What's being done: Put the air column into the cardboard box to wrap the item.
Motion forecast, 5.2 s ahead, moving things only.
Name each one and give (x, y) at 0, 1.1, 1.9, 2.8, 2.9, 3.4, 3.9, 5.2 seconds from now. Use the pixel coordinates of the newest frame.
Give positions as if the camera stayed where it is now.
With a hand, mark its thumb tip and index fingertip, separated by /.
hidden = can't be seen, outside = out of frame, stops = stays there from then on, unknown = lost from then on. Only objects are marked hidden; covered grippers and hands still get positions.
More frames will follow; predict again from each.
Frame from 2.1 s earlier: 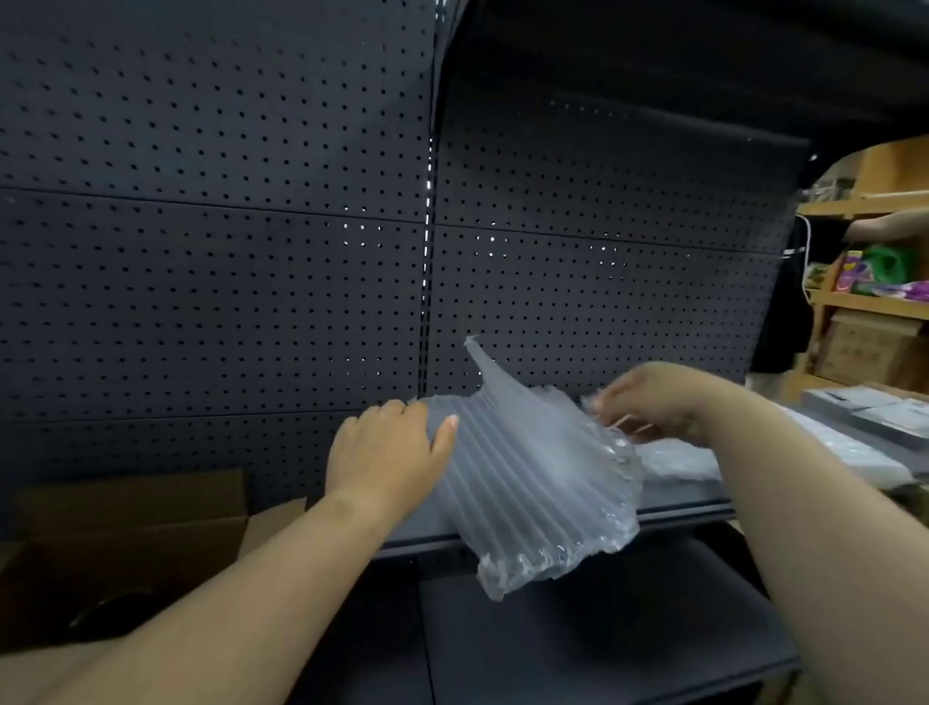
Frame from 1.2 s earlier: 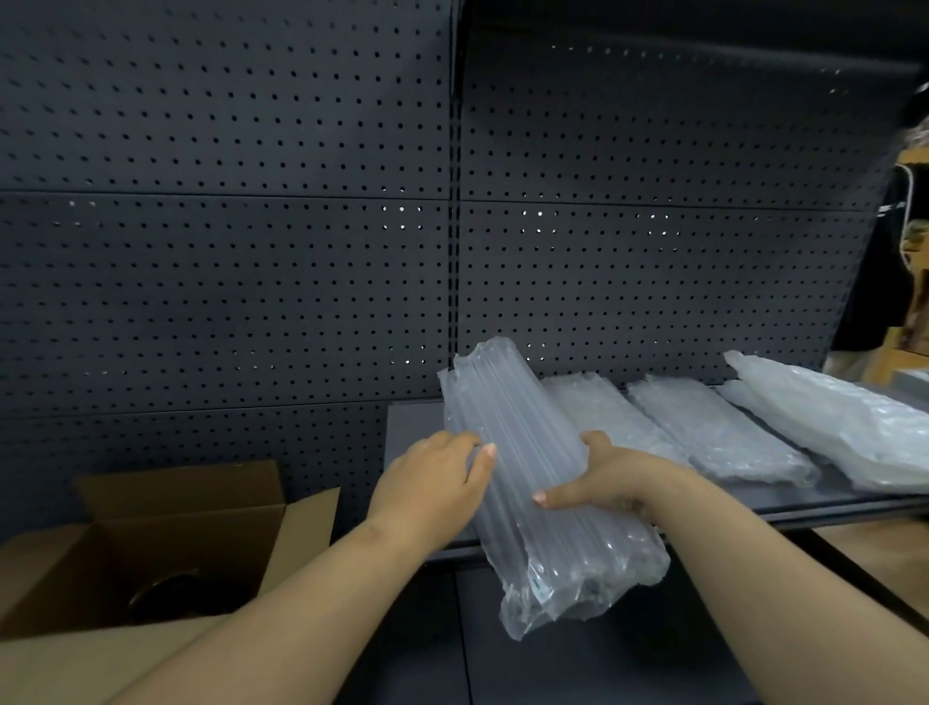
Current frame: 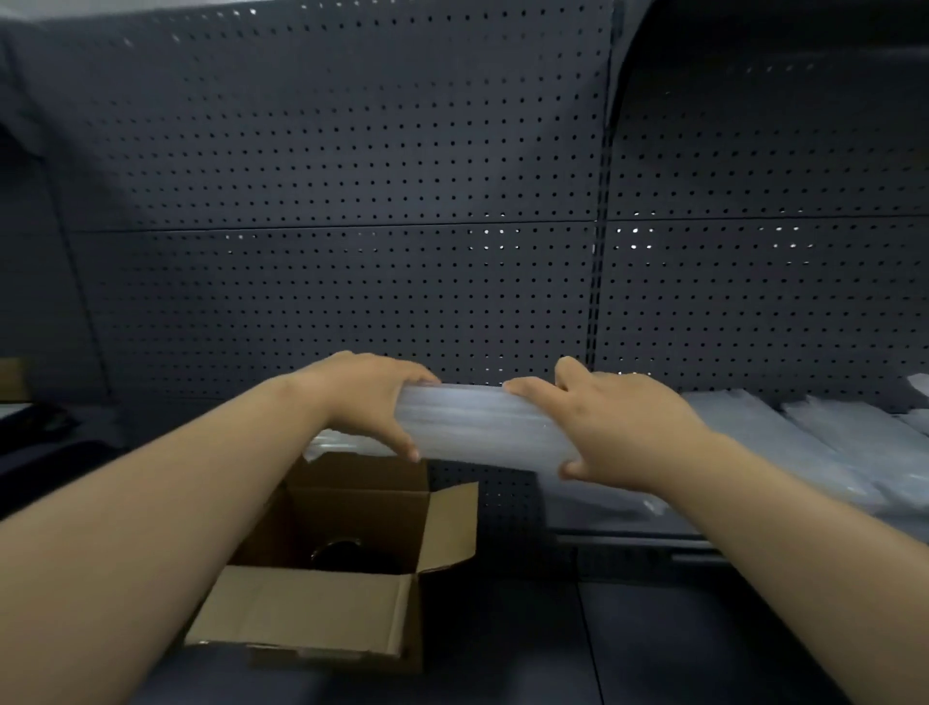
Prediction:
clear air column cushion: (479, 427) (291, 455) (345, 470) (355, 463) (357, 464) (361, 477) (364, 494) (369, 501)
left hand: (423, 453)/(443, 383) (221, 469)/(239, 430) (293, 471)/(293, 449) (312, 467)/(309, 454) (314, 469)/(310, 458) (317, 482)/(314, 469) (325, 504)/(322, 492) (323, 501)/(334, 488)
right hand: (551, 452)/(503, 366) (349, 470)/(367, 437) (379, 478)/(410, 460) (381, 465)/(417, 469) (383, 463)/(417, 467) (388, 482)/(413, 492) (391, 496)/(421, 489) (401, 531)/(417, 479)

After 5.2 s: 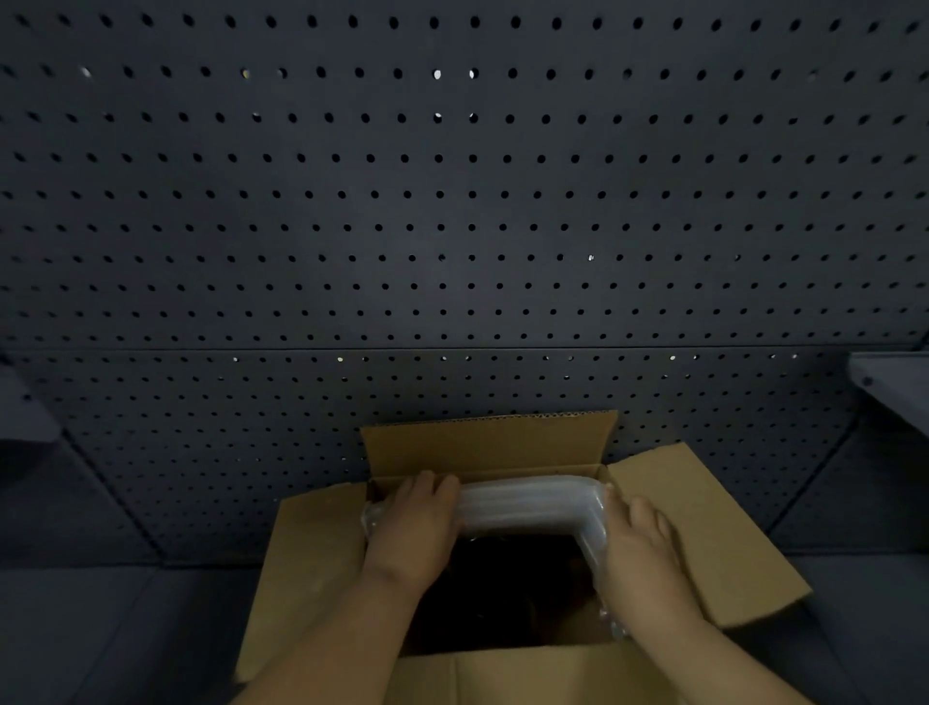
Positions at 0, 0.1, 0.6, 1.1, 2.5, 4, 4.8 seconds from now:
clear air column cushion: (530, 504) (529, 504) (530, 508) (528, 524) (523, 540) (525, 562) (525, 562)
left hand: (451, 508)/(457, 481) (448, 511)/(457, 482) (454, 514)/(461, 471) (452, 521)/(458, 491) (440, 557)/(465, 518) (455, 530)/(453, 521) (406, 574)/(400, 563)
right hand: (601, 556)/(608, 467) (603, 559)/(607, 465) (596, 549)/(597, 471) (593, 552)/(583, 495) (602, 557)/(592, 514) (596, 564)/(580, 528) (550, 608)/(545, 560)

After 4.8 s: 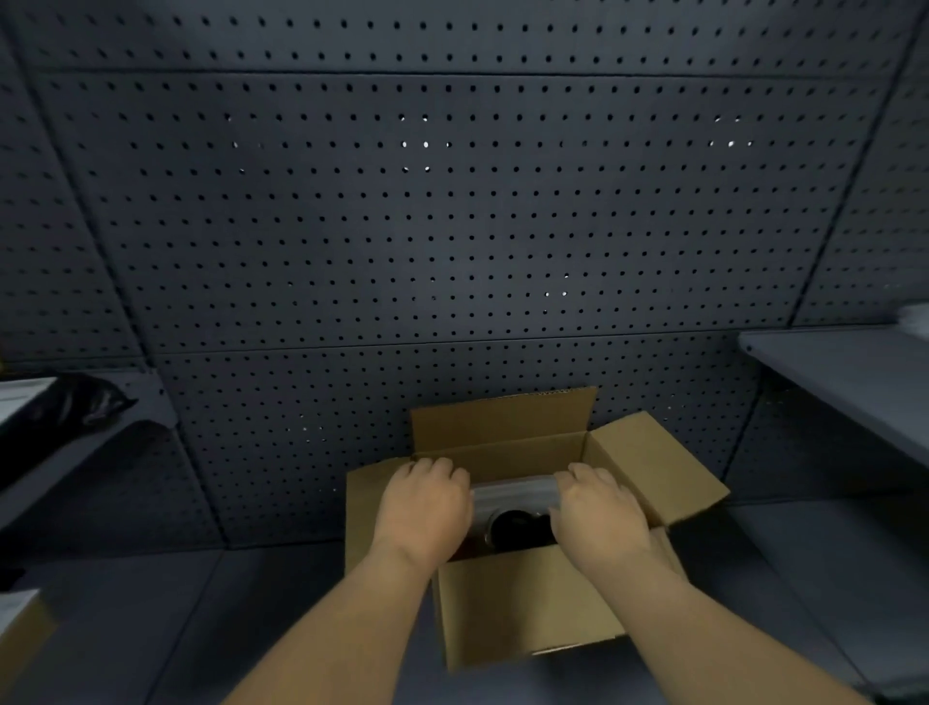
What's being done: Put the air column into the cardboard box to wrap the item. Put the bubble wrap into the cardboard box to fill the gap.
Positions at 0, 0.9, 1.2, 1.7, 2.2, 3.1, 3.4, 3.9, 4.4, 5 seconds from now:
folded bubble wrap: (916, 320) (916, 320) (916, 320) (916, 320) outside (671, 329) (550, 382) (440, 403) (466, 439) (490, 452)
left hand: (466, 475)/(457, 478) (802, 355)/(754, 352) outside/(889, 341) outside/(904, 325) (920, 323)/(868, 327) (734, 355)/(718, 260) (544, 389)/(544, 363) (364, 415)/(368, 414) (391, 451)/(396, 446) (419, 465)/(421, 461)
right hand: (560, 496)/(553, 473) outside outside outside outside (828, 317)/(839, 325) (654, 362)/(663, 373) (542, 459)/(553, 402) (544, 564)/(541, 548) (538, 467)/(541, 429)

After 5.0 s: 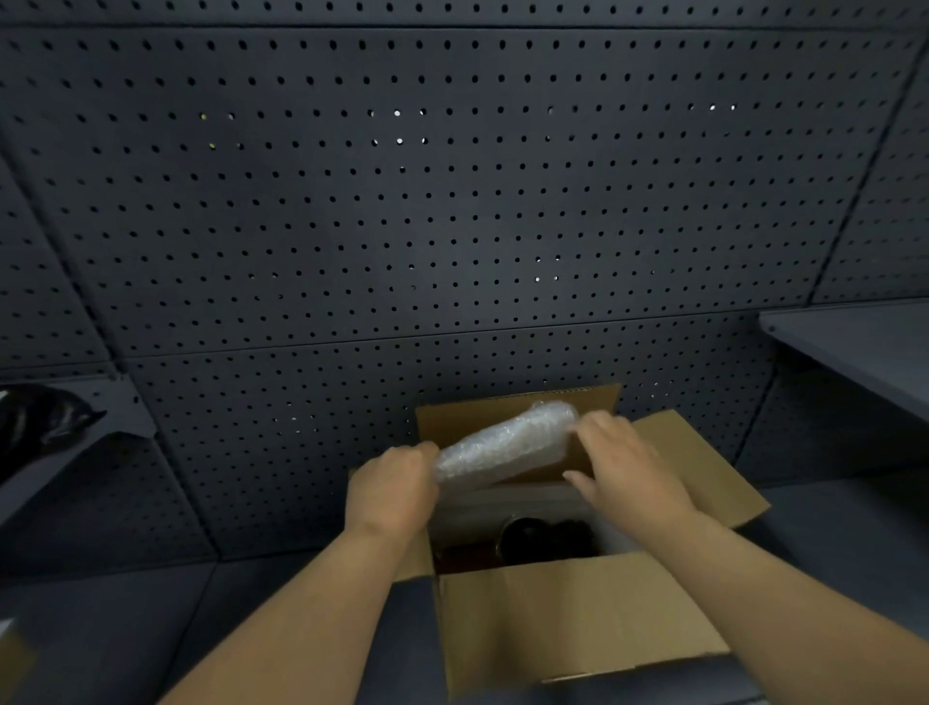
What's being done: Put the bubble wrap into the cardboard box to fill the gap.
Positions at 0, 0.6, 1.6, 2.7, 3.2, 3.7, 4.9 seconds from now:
folded bubble wrap: (498, 448) (511, 456) (478, 441) (471, 496) (472, 502) (463, 515) (469, 550)
left hand: (426, 468)/(428, 464) (452, 460)/(460, 466) (456, 424)/(460, 438) (456, 447)/(439, 447) (424, 468)/(429, 473) (442, 468)/(441, 464) (464, 497)/(452, 509)
right hand: (558, 467)/(558, 425) (559, 451)/(550, 454) (507, 447)/(507, 446) (477, 505)/(476, 506) (484, 496)/(472, 492) (474, 532)/(466, 523) (462, 490)/(465, 509)

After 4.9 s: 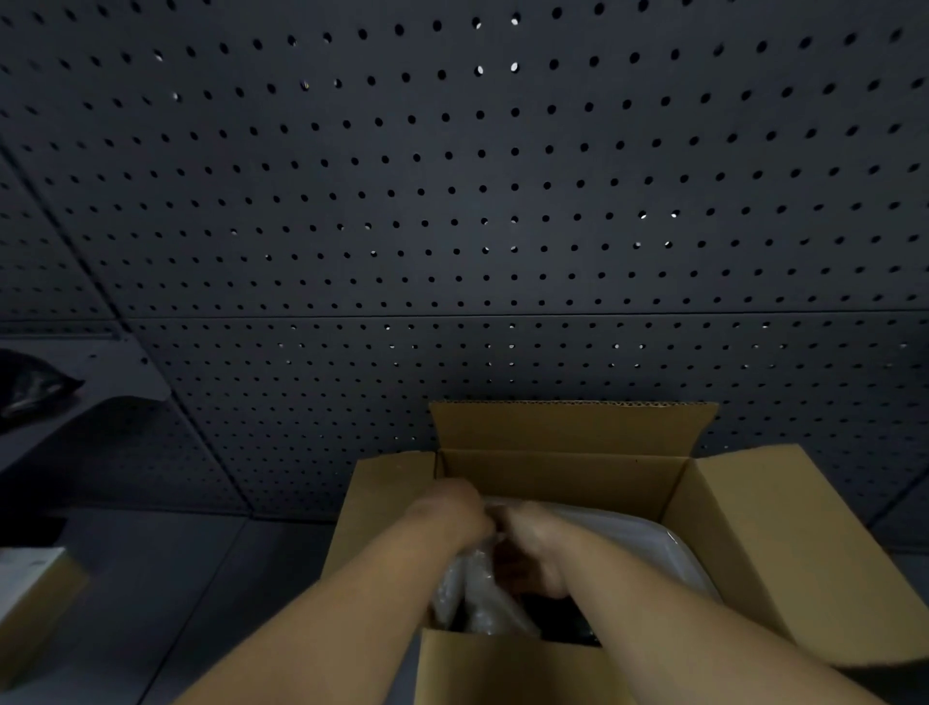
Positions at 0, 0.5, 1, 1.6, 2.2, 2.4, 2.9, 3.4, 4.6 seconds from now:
clear air column cushion: (610, 532) (610, 532) (610, 532) (610, 532) (610, 532) (610, 532) (610, 532) (610, 532) (572, 517)
folded bubble wrap: (476, 589) (471, 586) (469, 583) (466, 579) (472, 589) (471, 597) (461, 597) (467, 606) (479, 574)
left hand: (481, 520)/(468, 528) (455, 498)/(462, 503) (470, 524)/(473, 520) (443, 504)/(447, 493) (438, 501)/(445, 491) (435, 505)/(444, 491) (433, 507)/(442, 493) (435, 506)/(447, 491) (440, 501)/(456, 473)
right hand: (477, 512)/(474, 542) (487, 563)/(481, 580) (488, 573)/(478, 575) (468, 533)/(465, 543) (458, 530)/(469, 519) (458, 534)/(466, 535) (483, 601)/(475, 569) (467, 572)/(458, 540) (662, 519)/(658, 517)

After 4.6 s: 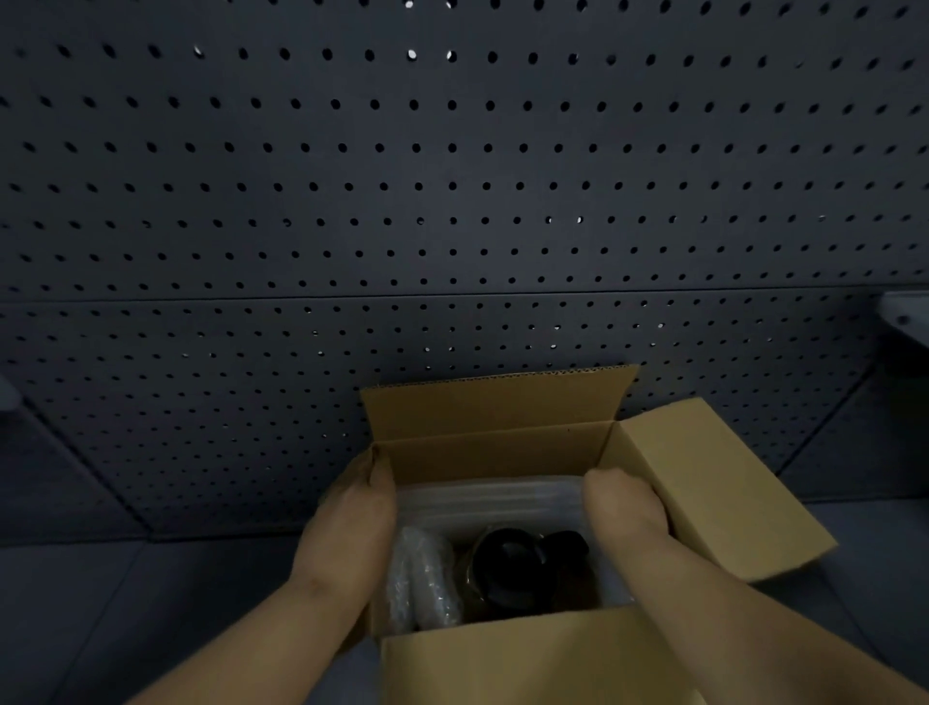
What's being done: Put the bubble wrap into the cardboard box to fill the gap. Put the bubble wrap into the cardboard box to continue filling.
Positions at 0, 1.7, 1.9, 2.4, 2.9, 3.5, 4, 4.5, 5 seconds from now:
clear air column cushion: (515, 503) (517, 501) (520, 501) (516, 503) (521, 501) (563, 506) (563, 506) hidden hidden
left hand: (378, 502)/(395, 469) (373, 508)/(391, 437) (367, 508)/(389, 437) (374, 505)/(392, 437) (377, 509)/(384, 441) (554, 392)/(527, 392) outside outside outside
right hand: (603, 497)/(598, 495) (594, 494)/(591, 486) (597, 501)/(590, 475) (592, 505)/(587, 474) (608, 510)/(597, 503) (717, 412)/(693, 386) outside outside outside

